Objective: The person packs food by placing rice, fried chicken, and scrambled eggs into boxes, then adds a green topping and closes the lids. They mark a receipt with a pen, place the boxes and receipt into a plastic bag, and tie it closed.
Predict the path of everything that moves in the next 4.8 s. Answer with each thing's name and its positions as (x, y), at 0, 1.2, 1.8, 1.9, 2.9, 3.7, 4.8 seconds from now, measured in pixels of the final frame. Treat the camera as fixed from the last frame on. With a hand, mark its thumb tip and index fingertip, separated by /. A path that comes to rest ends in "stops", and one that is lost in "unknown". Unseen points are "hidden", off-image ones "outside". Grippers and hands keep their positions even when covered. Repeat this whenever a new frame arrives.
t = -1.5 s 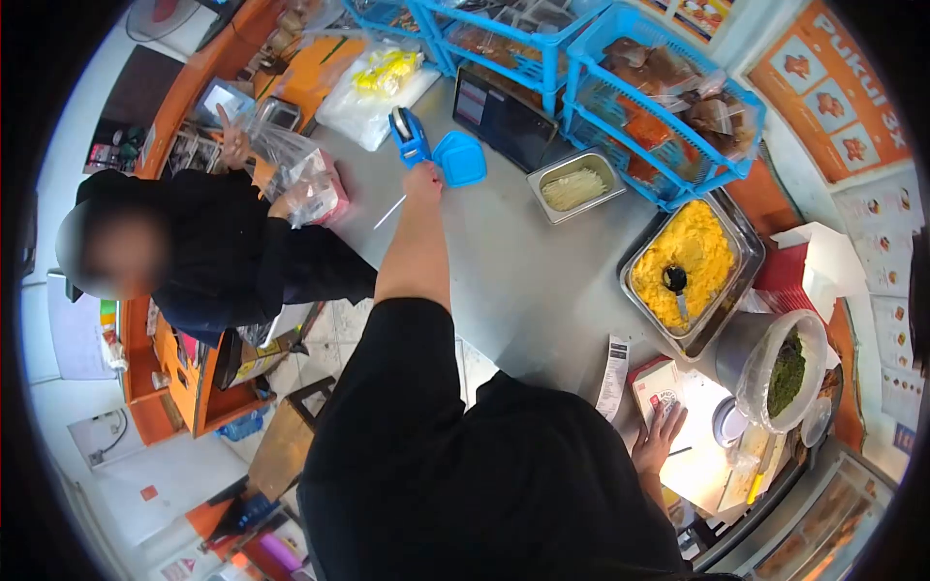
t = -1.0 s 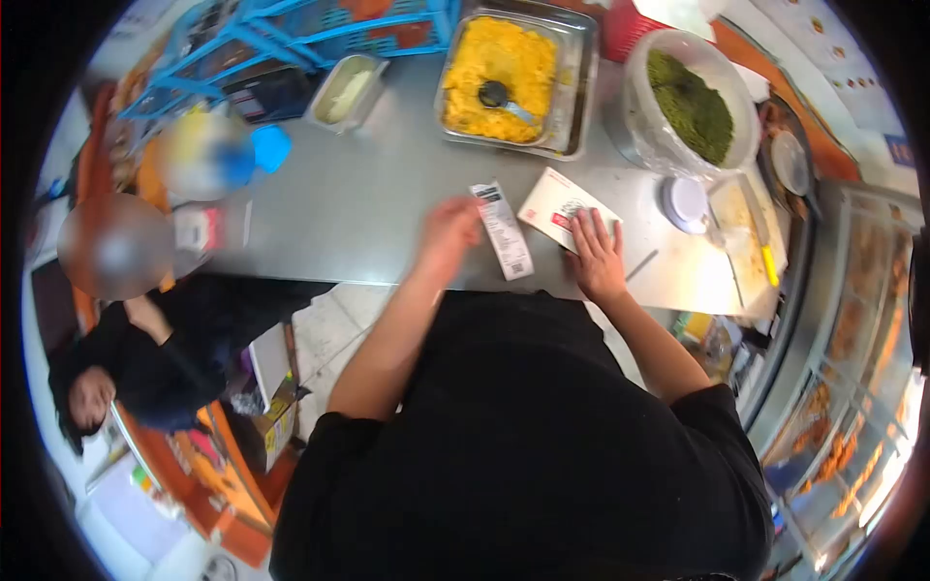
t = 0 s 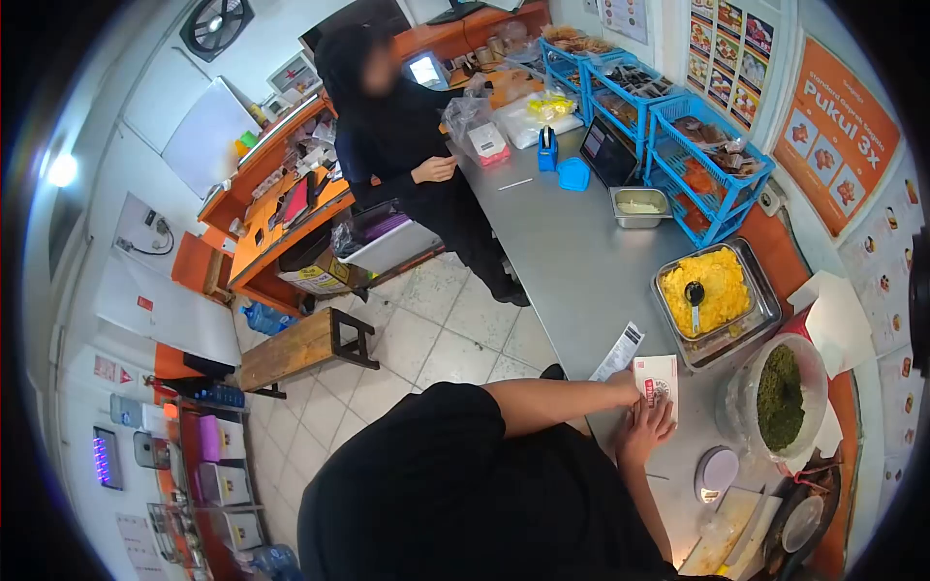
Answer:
red and white food box: (657, 385) (652, 389) (622, 319) (613, 306) (607, 281) (601, 288) (601, 288)
printed paper receipt: (619, 353) (611, 364) (605, 295) (606, 282) (601, 268) (603, 300) (605, 304)
left hand: (644, 394)/(637, 384) (608, 355)/(595, 344) (612, 282)/(613, 276) (611, 269)/(613, 263) (592, 282)/(599, 266) (572, 81)/(577, 84) (543, 143)/(543, 147)
right hand: (632, 414)/(645, 396) (643, 425)/(670, 398) (624, 336)/(639, 326) (623, 310)/(633, 302) (585, 321)/(595, 296) (584, 337)/(594, 311) (587, 339)/(594, 317)

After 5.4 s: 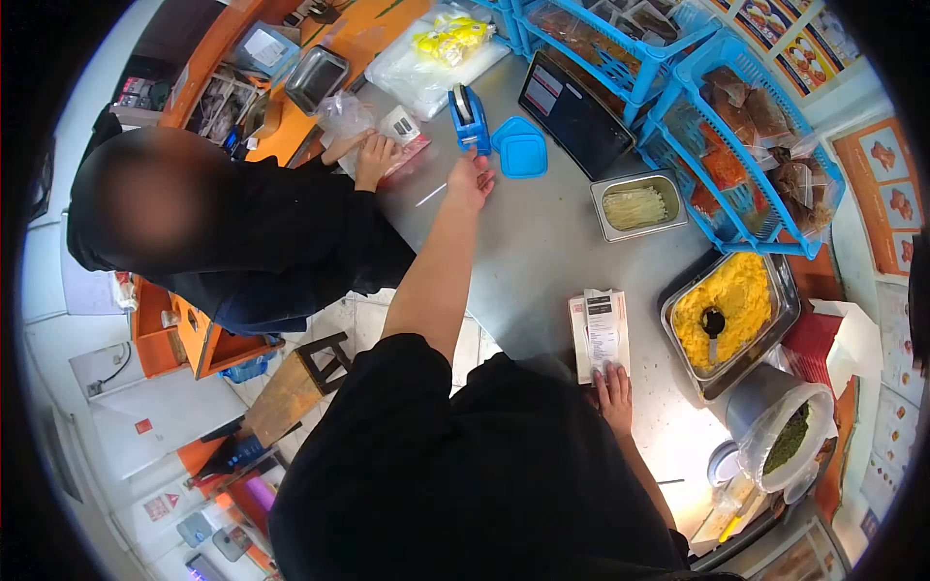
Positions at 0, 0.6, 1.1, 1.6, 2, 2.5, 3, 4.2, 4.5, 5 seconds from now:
clear plastic bag: hidden hidden hidden hidden hidden hidden hidden (406, 66) outside (661, 314)
left hand: (474, 148)/(480, 158) (477, 139)/(482, 151) (546, 197)/(544, 214) (623, 336)/(603, 336) (608, 335)/(585, 329) (571, 332)/(566, 338) (420, 81)/(420, 78) (409, 49)/(402, 46) outside (601, 444)/(607, 427)
right hand: (587, 393)/(596, 372) (588, 395)/(597, 372) (591, 393)/(598, 370) (594, 401)/(602, 378) (596, 406)/(607, 384) (595, 407)/(604, 381) (642, 418)/(660, 409) (668, 440)/(673, 440) (667, 422)/(667, 417) (679, 339)/(675, 293)

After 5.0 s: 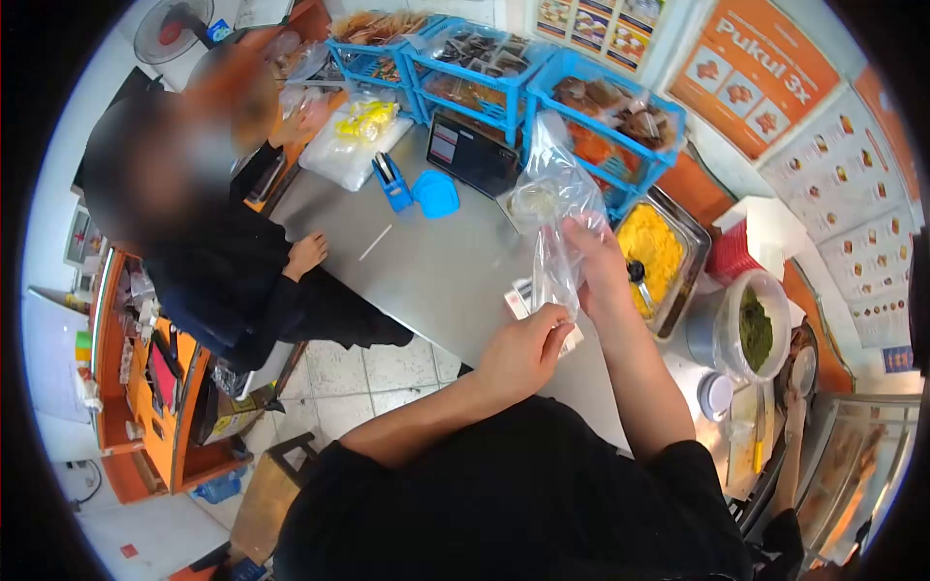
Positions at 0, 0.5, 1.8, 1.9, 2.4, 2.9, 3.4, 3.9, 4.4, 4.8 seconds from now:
clear plastic bag: (557, 211) (615, 434) (603, 399) (588, 396) (552, 328) (552, 413) (479, 313) (448, 296) (431, 261) (422, 257)
left hand: (564, 329)/(561, 313) (559, 398)/(567, 379) (584, 389)/(583, 374) (589, 382)/(589, 373) (520, 319)/(532, 313) (504, 351)/(507, 357) (446, 306)/(484, 287) (418, 273)/(424, 259) (370, 228)/(375, 218) (387, 272)/(392, 256)
right hand: (579, 225)/(566, 208) (629, 403)/(621, 388) (646, 396)/(653, 397) (606, 407)/(612, 413) (593, 333)/(597, 329) (615, 458)/(633, 456) (509, 329)/(515, 295) (519, 301)/(529, 278) (474, 325)/(487, 328) (448, 306)/(456, 300)

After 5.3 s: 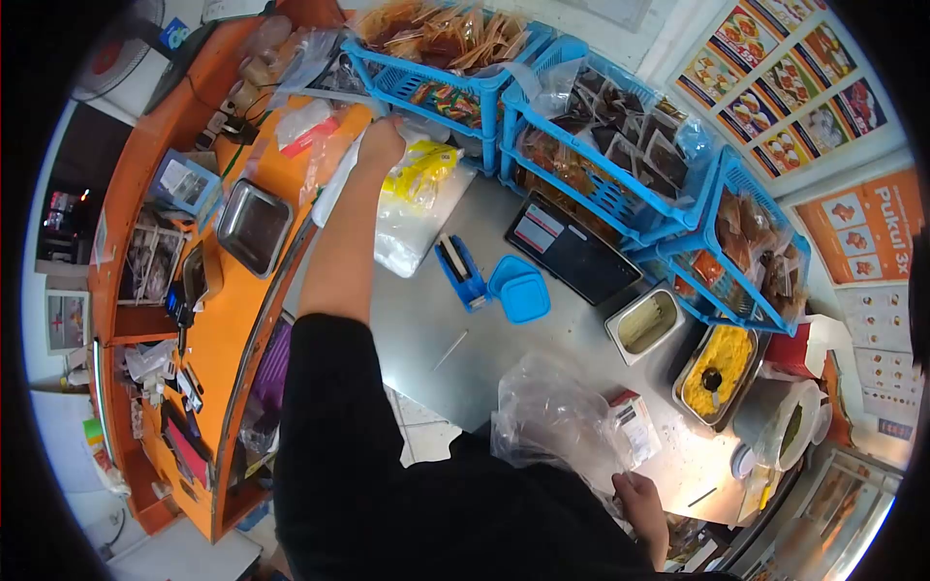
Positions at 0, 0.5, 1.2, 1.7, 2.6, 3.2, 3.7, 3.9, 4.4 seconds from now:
red and white food box: (631, 427) (631, 427) (631, 427) (631, 427) (671, 464) (562, 436) (551, 421) (550, 433) (559, 472)
printed paper receipt: (636, 427) (636, 427) (636, 427) (636, 427) (682, 454) (576, 450) (545, 418) (546, 430) (557, 470)
clear plastic bag: (557, 421) (561, 410) (564, 431) (578, 455) (581, 463) (529, 458) (553, 457) (547, 444) (552, 476)
thin translucent plastic sheet: hidden (379, 135) (434, 326) (535, 422) hidden hidden hidden hidden hidden
left hand: (394, 129)/(401, 122) (372, 114)/(374, 111) (446, 338)/(485, 316) (543, 466)/(558, 453) (552, 427)/(535, 429) (524, 388)/(522, 401) (543, 404)/(535, 412) (526, 386)/(519, 390) (519, 434)/(524, 410)
right hand: (616, 477)/(615, 495) (624, 444)/(625, 462) (626, 462)/(613, 469) (626, 487)/(611, 486) (664, 479)/(707, 445) (547, 470)/(604, 445) (532, 449)/(557, 405) (555, 475)/(586, 451) (581, 534)/(580, 533)

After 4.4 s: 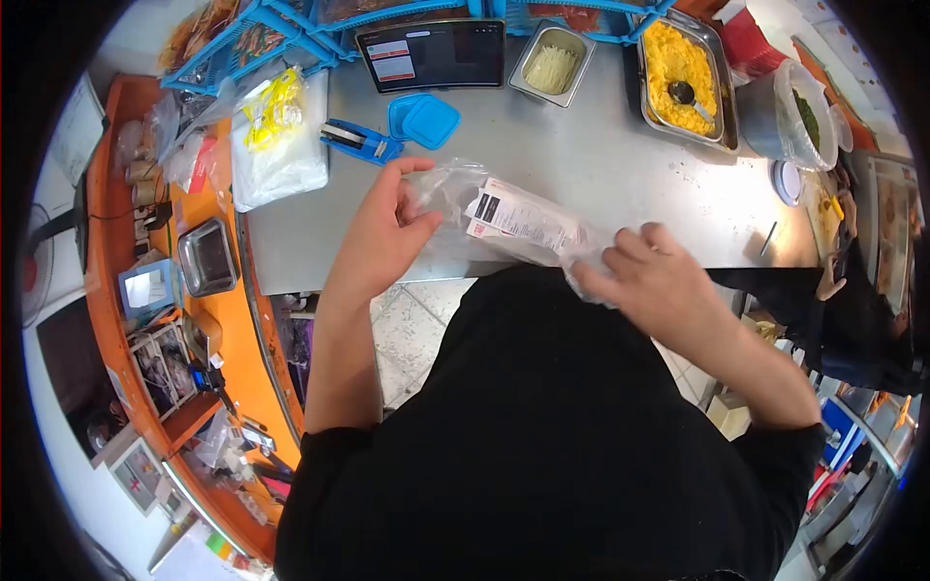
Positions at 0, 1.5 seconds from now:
clear plastic bag: (509, 225) (760, 247)
left hand: (436, 201)/(425, 175) (732, 245)/(729, 235)
right hand: (613, 291)/(609, 289) (788, 259)/(791, 247)

